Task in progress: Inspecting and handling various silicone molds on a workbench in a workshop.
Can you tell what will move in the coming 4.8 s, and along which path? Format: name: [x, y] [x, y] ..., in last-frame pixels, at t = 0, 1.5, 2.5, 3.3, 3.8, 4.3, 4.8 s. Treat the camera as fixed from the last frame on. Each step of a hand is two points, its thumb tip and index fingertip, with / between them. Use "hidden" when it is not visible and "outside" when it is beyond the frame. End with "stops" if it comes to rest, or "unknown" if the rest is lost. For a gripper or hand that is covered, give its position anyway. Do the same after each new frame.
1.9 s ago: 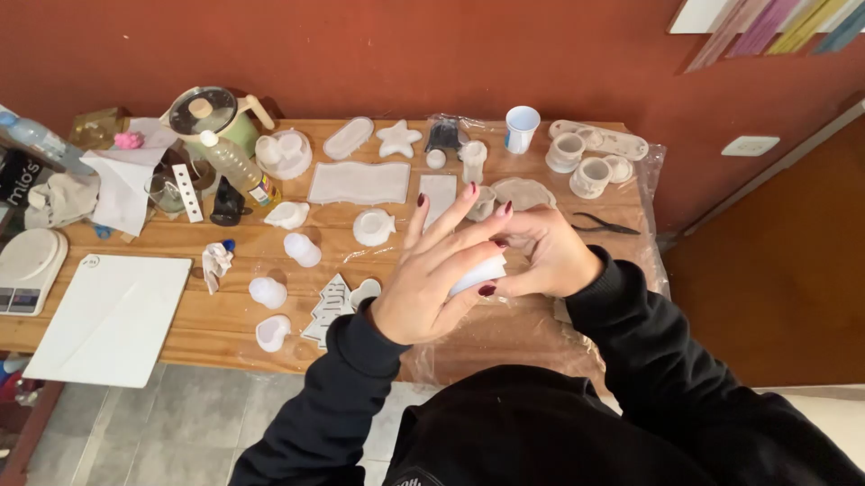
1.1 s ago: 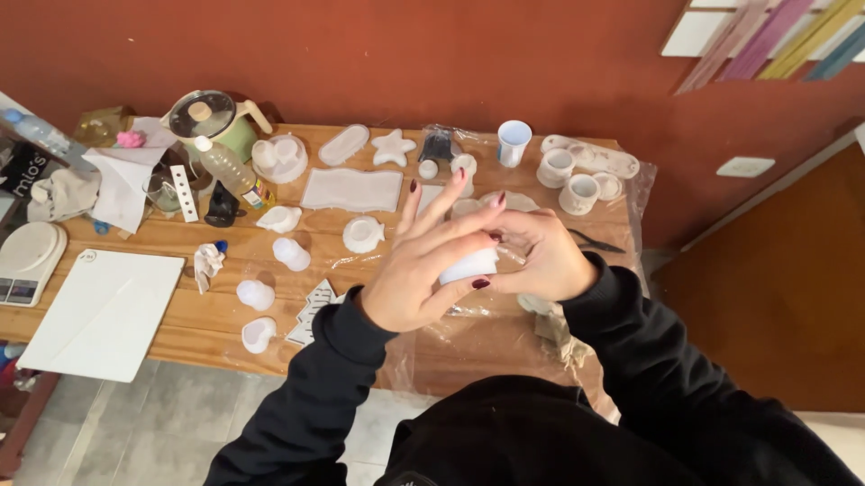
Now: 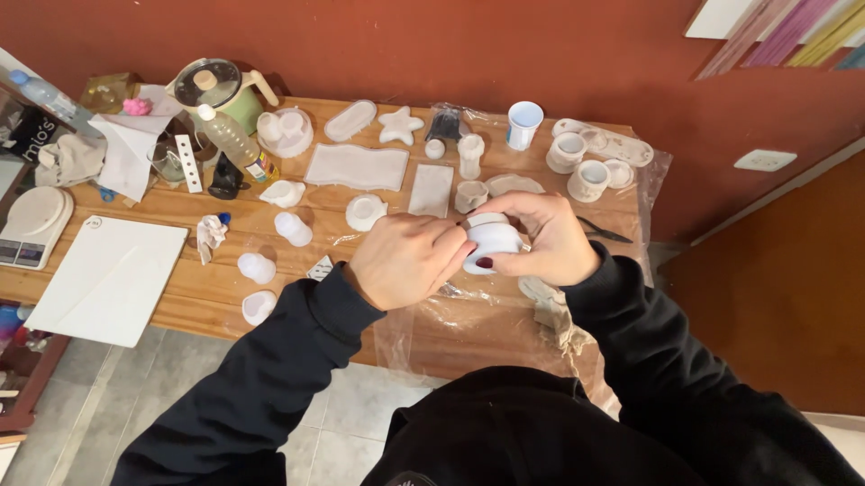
translucent cylindrical silicone mold: [492, 247] [488, 229] [499, 242] [486, 255] [492, 255] [487, 259] [488, 244]
small white cast cup: [488, 221] hidden hidden hidden hidden [495, 238] [487, 243]
left hand: [472, 249]/[449, 250] [469, 223]/[489, 205] [502, 250]/[479, 191] [465, 252]/[483, 232] [469, 268]/[485, 250] [500, 271]/[497, 212] [479, 260]/[491, 228]
right hand: [492, 260]/[476, 219] [483, 239]/[482, 198] [515, 247]/[496, 213] [478, 276]/[477, 234] [486, 275]/[485, 234] [481, 280]/[488, 228] [482, 266]/[480, 217]

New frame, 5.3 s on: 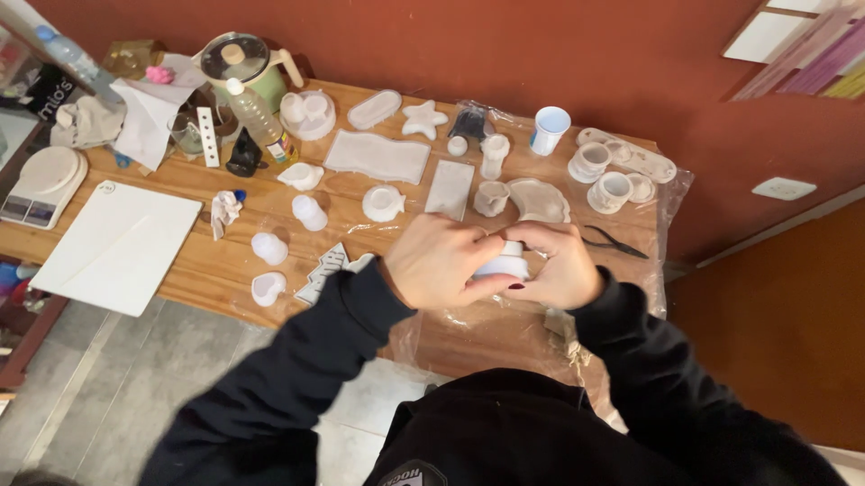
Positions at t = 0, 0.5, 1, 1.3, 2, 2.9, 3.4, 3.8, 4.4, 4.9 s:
translucent cylindrical silicone mold: [501, 267] [518, 262] [519, 257] [517, 259] [505, 244] [514, 240] [510, 240] [521, 243] [536, 241] [511, 251]
small white cast cup: [510, 248] [516, 239] [515, 237] [515, 242] [502, 225] [510, 216] [512, 215] [517, 211] [507, 225] [477, 253]
left hand: [511, 280]/[498, 247] [503, 267]/[482, 256] [498, 279]/[481, 271] [508, 277]/[493, 256] [485, 259]/[472, 259] [495, 267]/[488, 258] [496, 256]/[515, 230] [502, 263]/[502, 253] [500, 270]/[499, 208] [490, 276]/[489, 230]
right hand: [504, 285]/[504, 241] [508, 281]/[499, 232] [511, 264]/[517, 228] [502, 270]/[505, 231] [501, 256]/[506, 221] [508, 242]/[538, 195] [506, 238]/[538, 186] [512, 236]/[532, 192] [521, 240]/[515, 202] [513, 304]/[500, 216]

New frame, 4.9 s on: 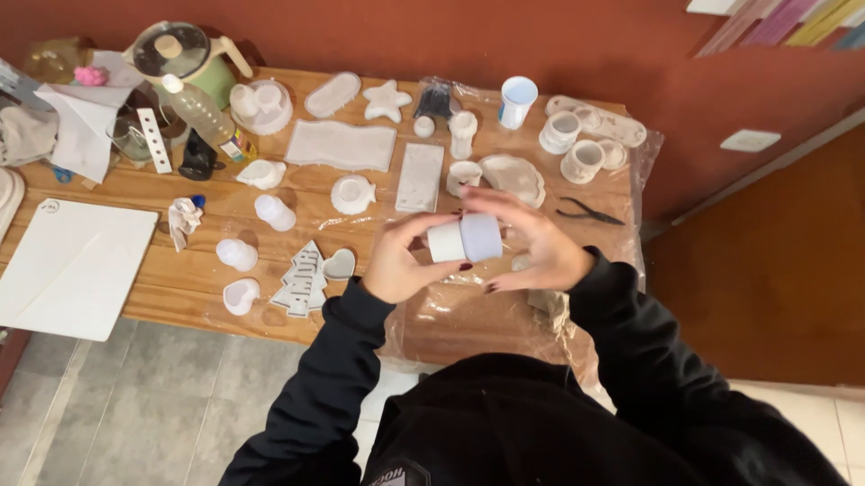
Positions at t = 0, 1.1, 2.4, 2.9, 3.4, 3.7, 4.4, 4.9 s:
translucent cylindrical silicone mold: [481, 236] [539, 199] [476, 271] [460, 265] [498, 273] [499, 268] [492, 269] [492, 273]
small white cast cup: [446, 242] [396, 243] [274, 247] stops
left hand: [463, 264]/[457, 215] [409, 277]/[402, 221] [290, 250]/[261, 244] [305, 256]/[279, 242] [476, 272]/[479, 262] [480, 253]/[490, 252] [486, 265]/[489, 260] [475, 279]/[482, 278]
right hand: [487, 292]/[465, 203] [548, 211]/[546, 190] [487, 256]/[469, 265] [469, 248]/[444, 254] [509, 247]/[498, 246] [516, 261]/[497, 256] [499, 271]/[491, 270] [506, 272]/[500, 271]

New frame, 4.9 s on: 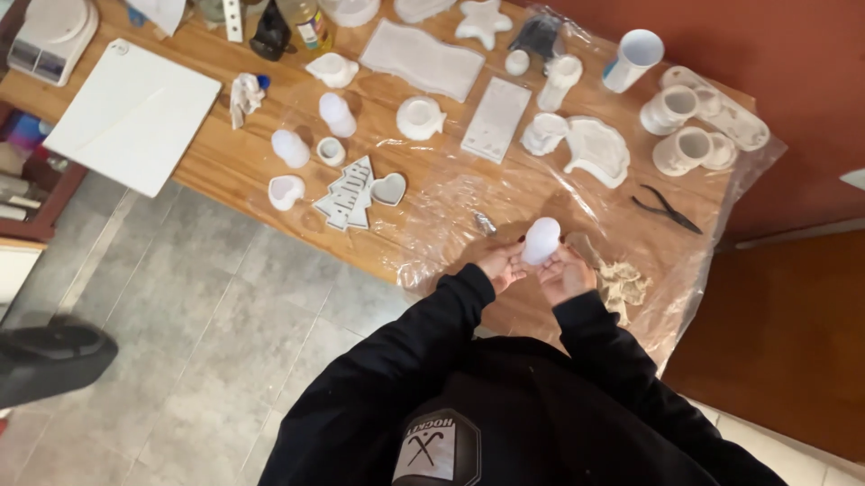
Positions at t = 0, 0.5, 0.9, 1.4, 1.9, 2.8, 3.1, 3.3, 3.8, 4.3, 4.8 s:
translucent cylindrical silicone mold: [541, 240] [547, 268] [538, 259] [539, 253] [571, 257] [681, 361] outside outside outside hidden hidden
left hand: [520, 241]/[527, 242] [529, 254]/[538, 250] [518, 258]/[530, 242] [529, 246]/[533, 240] [567, 271]/[576, 240] [643, 350]/[669, 339] [624, 324]/[646, 301] [529, 289]/[537, 267] [489, 325]/[493, 314] [615, 297]/[652, 295] [445, 312]/[453, 300]
right hand: [558, 244]/[552, 240] [555, 236]/[536, 245] [554, 256]/[552, 248] [564, 252]/[574, 241] [595, 259]/[591, 242] [672, 375]/[720, 352] outside outside outside [711, 359]/[735, 317] [514, 289]/[525, 261]

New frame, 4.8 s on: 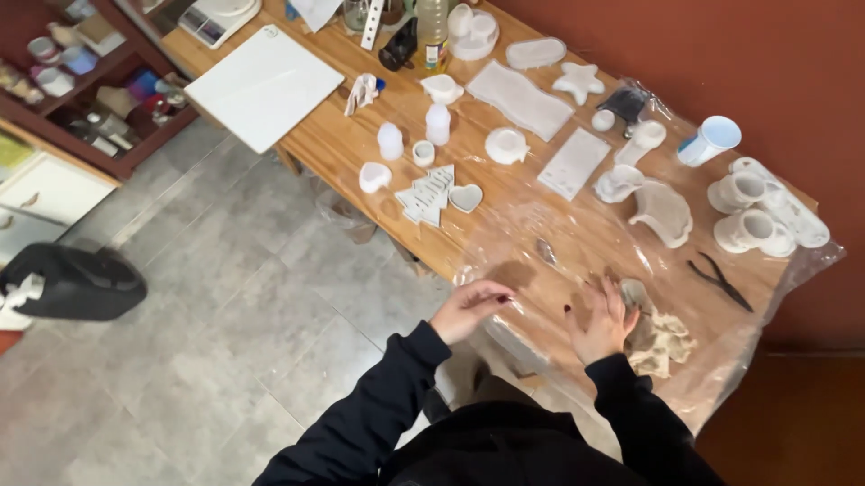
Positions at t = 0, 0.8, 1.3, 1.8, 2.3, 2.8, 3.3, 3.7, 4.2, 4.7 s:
translucent cylindrical silicone mold: [389, 140] [393, 128] [492, 182] [613, 249] [583, 225] [555, 245] [565, 258] [573, 243] [584, 232] [583, 214]
left hand: [506, 308]/[516, 300] [375, 186]/[372, 158] [562, 246]/[559, 236] [590, 236]/[592, 234] [569, 210]/[579, 209] [564, 220]/[566, 225] [540, 252]/[561, 241] [554, 233]/[552, 222] [571, 250]/[583, 204] [572, 219]/[571, 205]
right hand: [567, 312]/[585, 287] [397, 135]/[397, 116] [563, 214]/[564, 222] [640, 245]/[629, 249] [648, 256]/[627, 271] [585, 252]/[580, 240] [575, 257]/[584, 247] [596, 254]/[608, 255] [593, 251]/[588, 240] [590, 226]/[604, 214]

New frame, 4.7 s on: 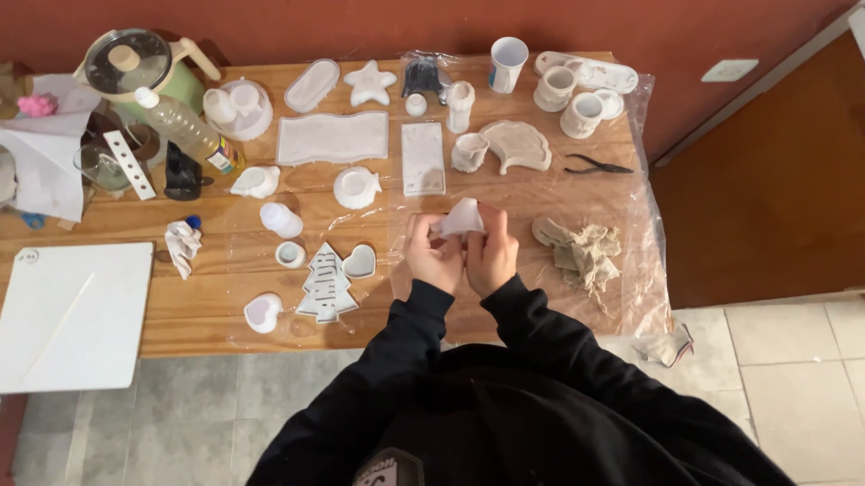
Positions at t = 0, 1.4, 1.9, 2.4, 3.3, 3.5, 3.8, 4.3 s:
translucent cylindrical silicone mold: [461, 219] outside outside outside hidden hidden hidden hidden
translucent cylindrical silicone mold: [281, 219] [281, 219] [281, 219] [281, 219] [281, 219] [281, 219] [278, 233] [351, 265]
left hand: [457, 229]/[446, 220] [488, 277]/[490, 243] unknown
right hand: [475, 226]/[477, 208] outside outside outside [362, 235]/[346, 230] [294, 209]/[286, 208] [287, 227]/[263, 221] [344, 257]/[347, 237]

